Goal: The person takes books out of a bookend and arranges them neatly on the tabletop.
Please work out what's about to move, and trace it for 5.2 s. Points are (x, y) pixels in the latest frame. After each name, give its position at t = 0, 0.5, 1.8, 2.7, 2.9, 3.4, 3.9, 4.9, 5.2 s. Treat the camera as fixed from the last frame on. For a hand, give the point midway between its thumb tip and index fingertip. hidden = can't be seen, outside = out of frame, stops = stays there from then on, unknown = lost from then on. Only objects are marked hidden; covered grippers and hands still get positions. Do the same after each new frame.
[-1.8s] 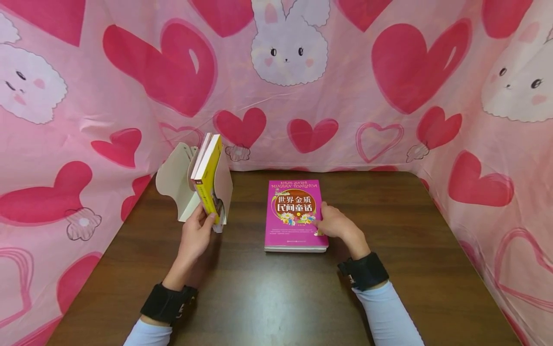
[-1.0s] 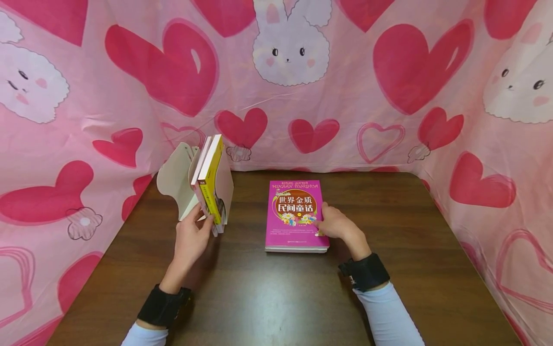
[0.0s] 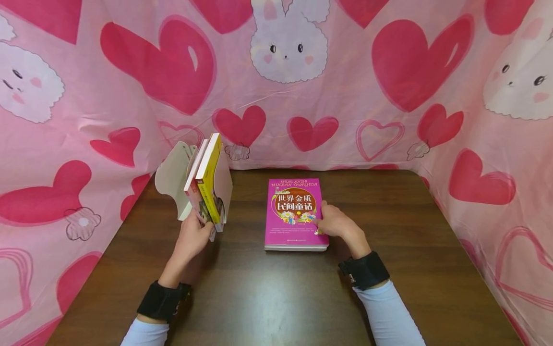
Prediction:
light pink picture book: (195, 186) (196, 188) (191, 189) (190, 191) (189, 192) (187, 194) (185, 197) (185, 204) (184, 207)
left hand: (207, 212) (213, 209) (201, 208) (197, 212) (196, 212) (194, 216) (192, 220) (190, 229) (189, 233)

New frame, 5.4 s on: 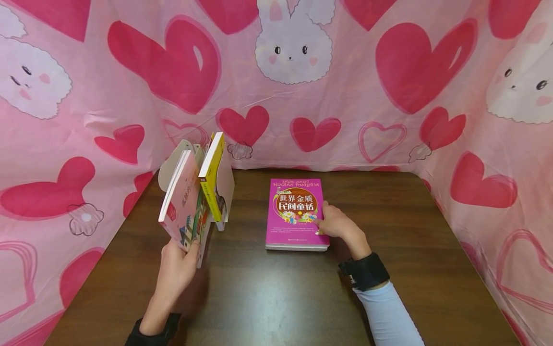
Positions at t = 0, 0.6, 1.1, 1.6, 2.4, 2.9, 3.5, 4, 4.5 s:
light pink picture book: (187, 206) (187, 212) (186, 217) (187, 222) (195, 225) (206, 226) (213, 223) (218, 217) (222, 210)
left hand: (191, 233) (192, 241) (192, 246) (192, 253) (201, 256) (209, 257) (217, 251) (220, 246) (225, 238)

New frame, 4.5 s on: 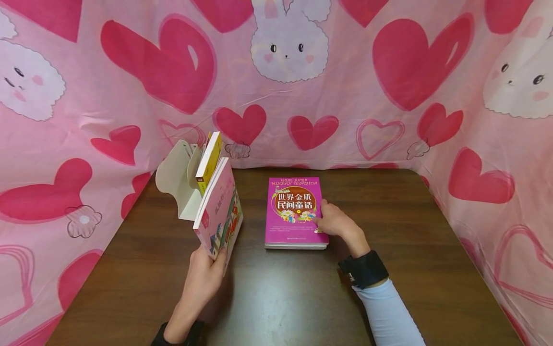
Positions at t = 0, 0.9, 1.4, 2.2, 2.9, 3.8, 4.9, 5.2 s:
light pink picture book: (220, 210) (225, 201) (226, 199) (233, 194) (241, 194) (255, 196) (258, 192) (260, 189)
left hand: (223, 238) (224, 226) (225, 223) (227, 215) (233, 215) (240, 214) (229, 201) (230, 199)
right hand: (318, 212) (318, 213) (317, 214) (317, 209) (292, 198) (283, 194) (286, 193) (288, 192)

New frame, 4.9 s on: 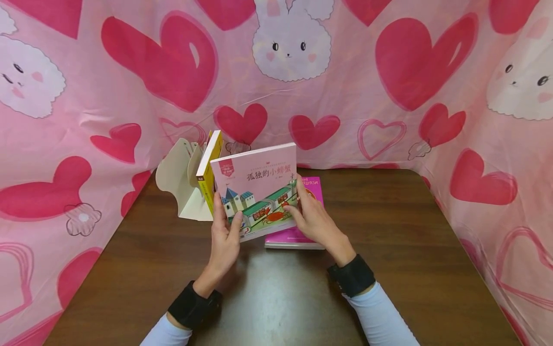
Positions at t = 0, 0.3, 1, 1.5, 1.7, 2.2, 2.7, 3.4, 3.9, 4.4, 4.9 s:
light pink picture book: (258, 191) (261, 189) (268, 188) (277, 190) (280, 192) (284, 195) (289, 199) (293, 203) stops
left hand: (230, 200) (231, 198) (238, 194) (246, 193) (250, 193) (255, 194) (260, 196) (265, 201) (267, 204) (269, 206) (271, 208)
right hand: (286, 193) (289, 191) (291, 193) (297, 194) (299, 194) (302, 197) (306, 197) (310, 204) stops

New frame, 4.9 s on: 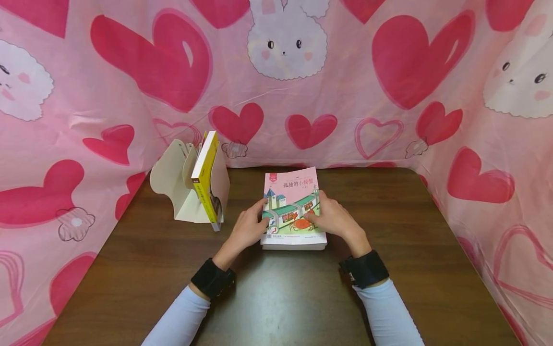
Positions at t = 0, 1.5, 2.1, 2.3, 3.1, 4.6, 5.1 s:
left hand: (268, 209) (269, 212) (269, 212) (269, 212) (269, 213) (208, 200) (212, 198)

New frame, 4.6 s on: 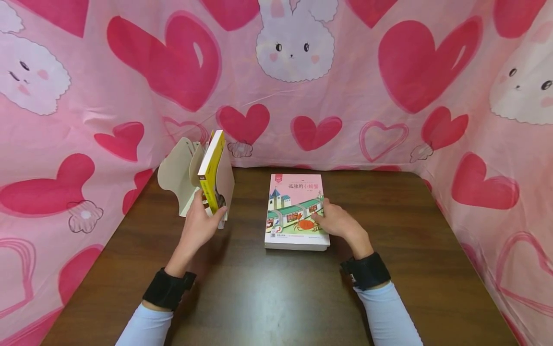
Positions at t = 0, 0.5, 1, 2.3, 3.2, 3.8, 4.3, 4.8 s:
yellow book: (212, 177) (212, 177) (211, 178) (209, 180) (207, 181) (204, 184) (202, 187) (201, 190)
left hand: (213, 198) (217, 196) (216, 197) (215, 197) (213, 199) (211, 202) (209, 205) (208, 209)

